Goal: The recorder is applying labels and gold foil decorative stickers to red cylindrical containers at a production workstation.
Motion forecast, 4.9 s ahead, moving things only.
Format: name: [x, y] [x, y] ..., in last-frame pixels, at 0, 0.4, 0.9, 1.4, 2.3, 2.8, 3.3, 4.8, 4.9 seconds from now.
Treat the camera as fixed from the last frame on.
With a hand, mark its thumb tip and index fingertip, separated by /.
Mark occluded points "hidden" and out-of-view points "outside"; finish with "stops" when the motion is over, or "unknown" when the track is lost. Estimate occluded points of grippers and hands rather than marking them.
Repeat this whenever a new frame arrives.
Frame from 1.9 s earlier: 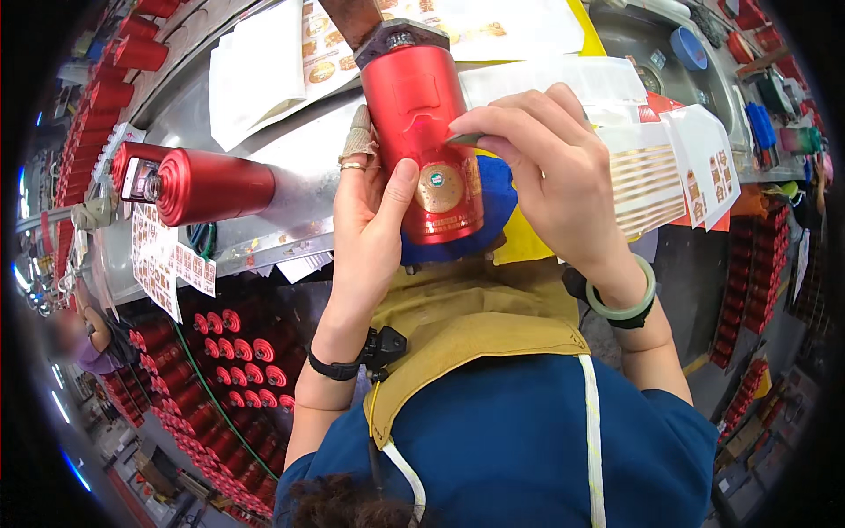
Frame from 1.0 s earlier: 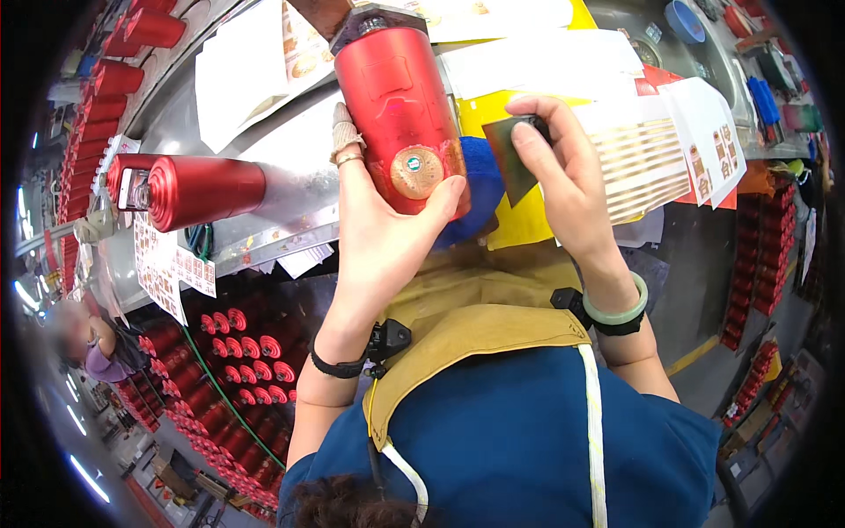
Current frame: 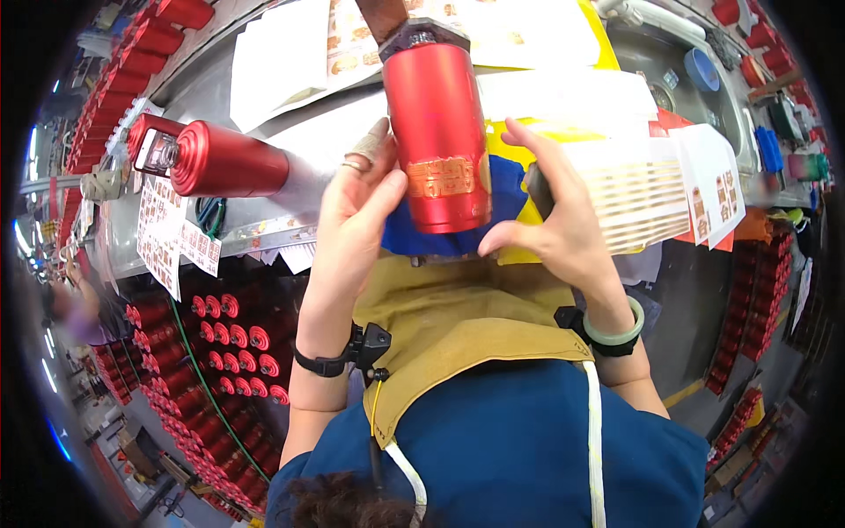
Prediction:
dark scraper card: [537, 189] [490, 202] [493, 202] [519, 189] [527, 177] [530, 178] [528, 177] [528, 169] [528, 170]
left hand: [399, 171]/[392, 122] [414, 193]/[399, 126] [416, 196]/[397, 129] [413, 189]/[392, 140] [415, 184]/[386, 129] [449, 186]/[412, 117] [411, 187]/[378, 138] stops
right hand: [481, 234]/[512, 123] [458, 226]/[489, 127] [454, 230]/[487, 129] [469, 236]/[493, 125] [480, 174]/[487, 134] [483, 175]/[490, 134] [480, 183]/[486, 138] [476, 174]/[481, 138] [470, 178]/[479, 141]

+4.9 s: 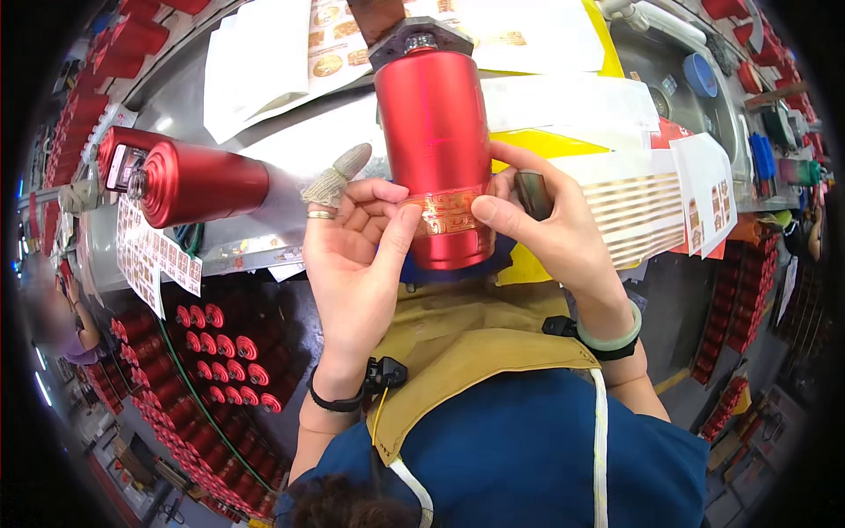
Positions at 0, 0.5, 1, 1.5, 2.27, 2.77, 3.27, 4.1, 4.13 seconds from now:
dark scraper card: [533, 193] [532, 195] [534, 194] [538, 171] [456, 92] [462, 205] [467, 183] [544, 173] [544, 174]
right hand: [474, 204]/[480, 156] [473, 206]/[481, 151] [479, 204]/[485, 148] [504, 180]/[519, 117] [504, 119]/[459, 87] [497, 182]/[464, 154] [508, 158]/[479, 137] [557, 164]/[555, 125] [557, 166]/[555, 126]

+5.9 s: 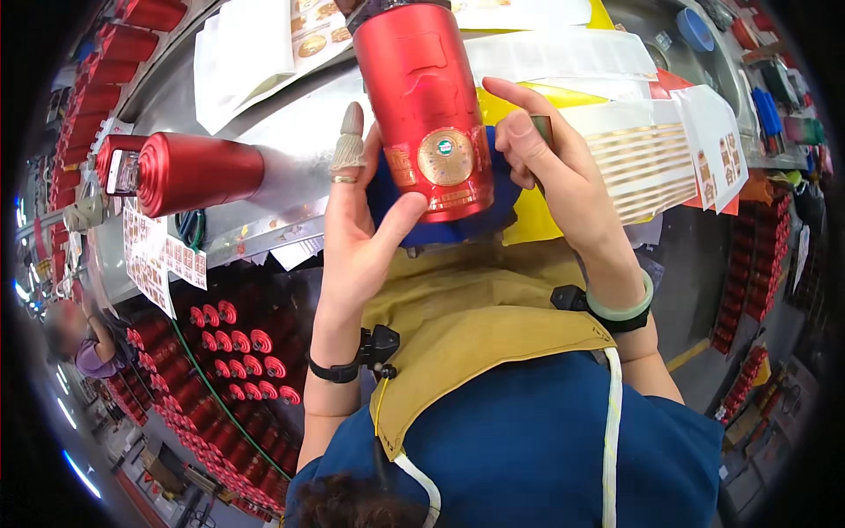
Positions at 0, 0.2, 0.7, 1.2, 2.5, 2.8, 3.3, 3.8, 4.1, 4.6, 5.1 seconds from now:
dark scraper card: [540, 132] [544, 138] [541, 137] [548, 139] [531, 154] [530, 149] [542, 159] [540, 159] [540, 171] [527, 178] [526, 176]
left hand: [421, 197]/[362, 117] [403, 191]/[358, 119] [438, 221]/[408, 170] [444, 203]/[452, 189] [460, 215]/[377, 127] [434, 189]/[367, 116] [482, 182]/[392, 106] [411, 176]/[356, 119] [462, 171]/[378, 100] [470, 169]/[392, 99] [469, 167]/[393, 100]
right hand: [504, 123]/[487, 95] [514, 118]/[489, 93] [510, 122]/[488, 97] [515, 126]/[490, 97] [488, 170]/[479, 85] [482, 173]/[474, 86] [494, 171]/[486, 114] [492, 164]/[489, 116] [488, 177]/[492, 130] [482, 190]/[482, 136] [481, 192]/[478, 140]

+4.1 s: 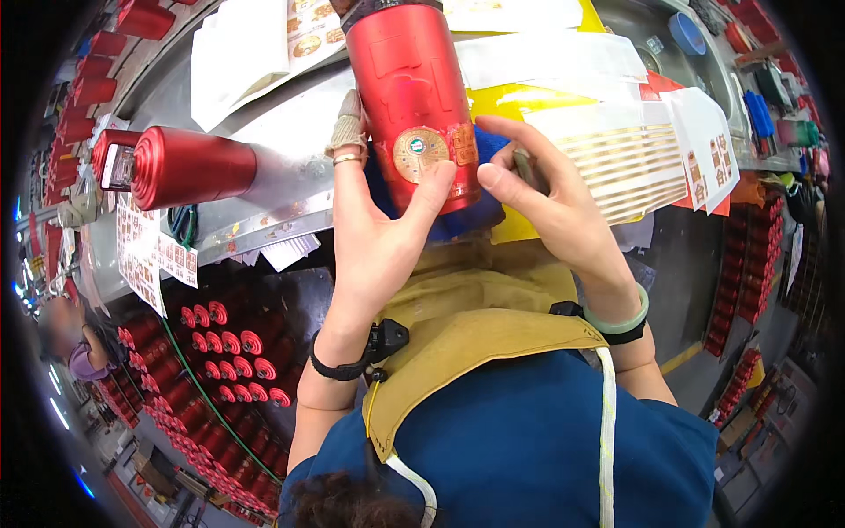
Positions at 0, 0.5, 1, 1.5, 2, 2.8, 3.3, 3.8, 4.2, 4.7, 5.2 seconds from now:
dark scraper card: [528, 169] [515, 175] [514, 174] [522, 171] [549, 163] [497, 139] [496, 140] [500, 142] [507, 136] [533, 177] [521, 105]
left hand: [450, 167]/[369, 98] [458, 165]/[383, 97] [456, 163]/[384, 98] [424, 169]/[357, 110] [428, 202]/[364, 141] [429, 202]/[377, 146] [423, 198]/[372, 145] [415, 204]/[369, 154] [407, 203]/[370, 155] [459, 197]/[455, 162] [447, 193]/[400, 133]
right hand: [476, 174]/[481, 129] [470, 187]/[471, 135] [469, 189]/[467, 138] [477, 179]/[471, 133] [516, 133]/[497, 115] [438, 180]/[462, 74] [433, 188]/[459, 71] [441, 185]/[454, 73] [453, 158]/[460, 81] [532, 111]/[480, 100] [527, 94]/[520, 51]

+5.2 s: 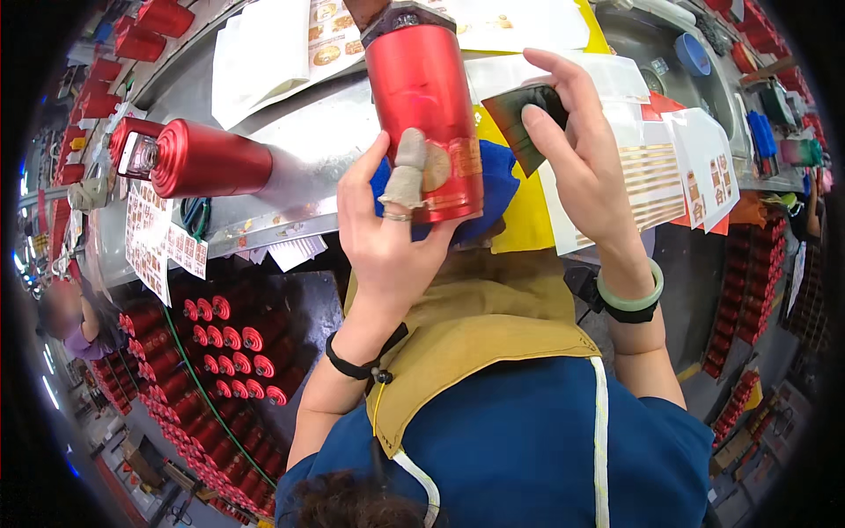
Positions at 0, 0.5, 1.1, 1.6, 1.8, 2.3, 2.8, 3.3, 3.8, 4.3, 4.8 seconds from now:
dark scraper card: [523, 123] [475, 55] [432, 115] [430, 128] [406, 228] [446, 113] [496, 190] [464, 75] [414, 195] [408, 169] [467, 101]
left hand: [452, 203]/[411, 144] [461, 205]/[433, 142] [452, 200]/[386, 138] [442, 206]/[382, 138] [438, 214]/[390, 149] [437, 210]/[390, 156] [456, 203]/[409, 143] [465, 193]/[407, 131] [450, 210]/[382, 134] [455, 203]/[376, 126] [483, 202]/[412, 138]
right hand: [528, 113]/[525, 73] [510, 74]/[481, 55] [470, 127]/[444, 119] [463, 130]/[430, 121] [454, 198]/[423, 204] [484, 148]/[466, 127] [473, 154]/[449, 164] [503, 97]/[475, 81] [460, 189]/[443, 178] [460, 187]/[437, 176] [475, 115]/[459, 92]

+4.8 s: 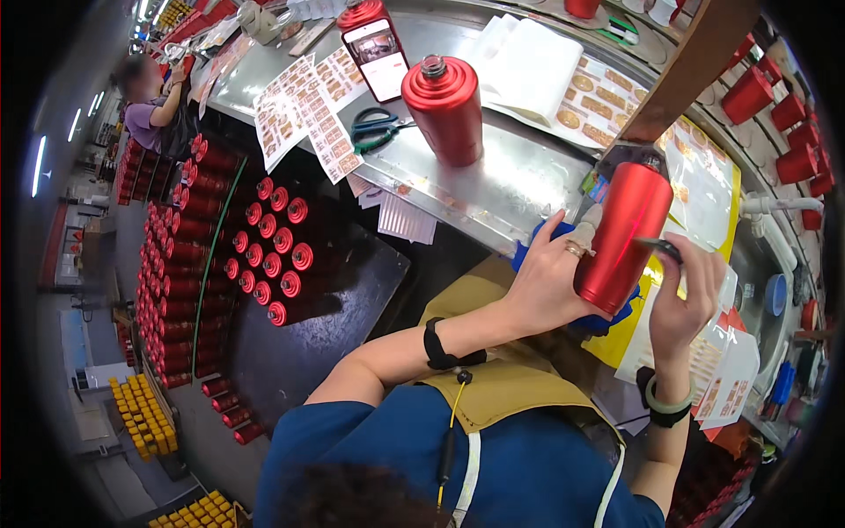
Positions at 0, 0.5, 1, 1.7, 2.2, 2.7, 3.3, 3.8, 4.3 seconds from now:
dark scraper card: [657, 247] [584, 306] [658, 264] [616, 265] [702, 220] [675, 249] [616, 275] [629, 257] [673, 292]
left hand: [608, 309]/[601, 236] [599, 302]/[589, 216] [586, 299]/[594, 220] [585, 292]/[591, 218] [579, 302]/[611, 243] [587, 296]/[602, 256] [589, 301]/[591, 228] [571, 286]/[584, 223] [570, 288]/[581, 268]
right hand: [653, 257]/[660, 240] [607, 314]/[601, 309] [654, 283]/[667, 270] [628, 273]/[631, 261] [698, 232]/[707, 226] [677, 266]/[682, 255] [627, 273]/[627, 261] [640, 280]/[638, 272] [671, 299]/[685, 292]

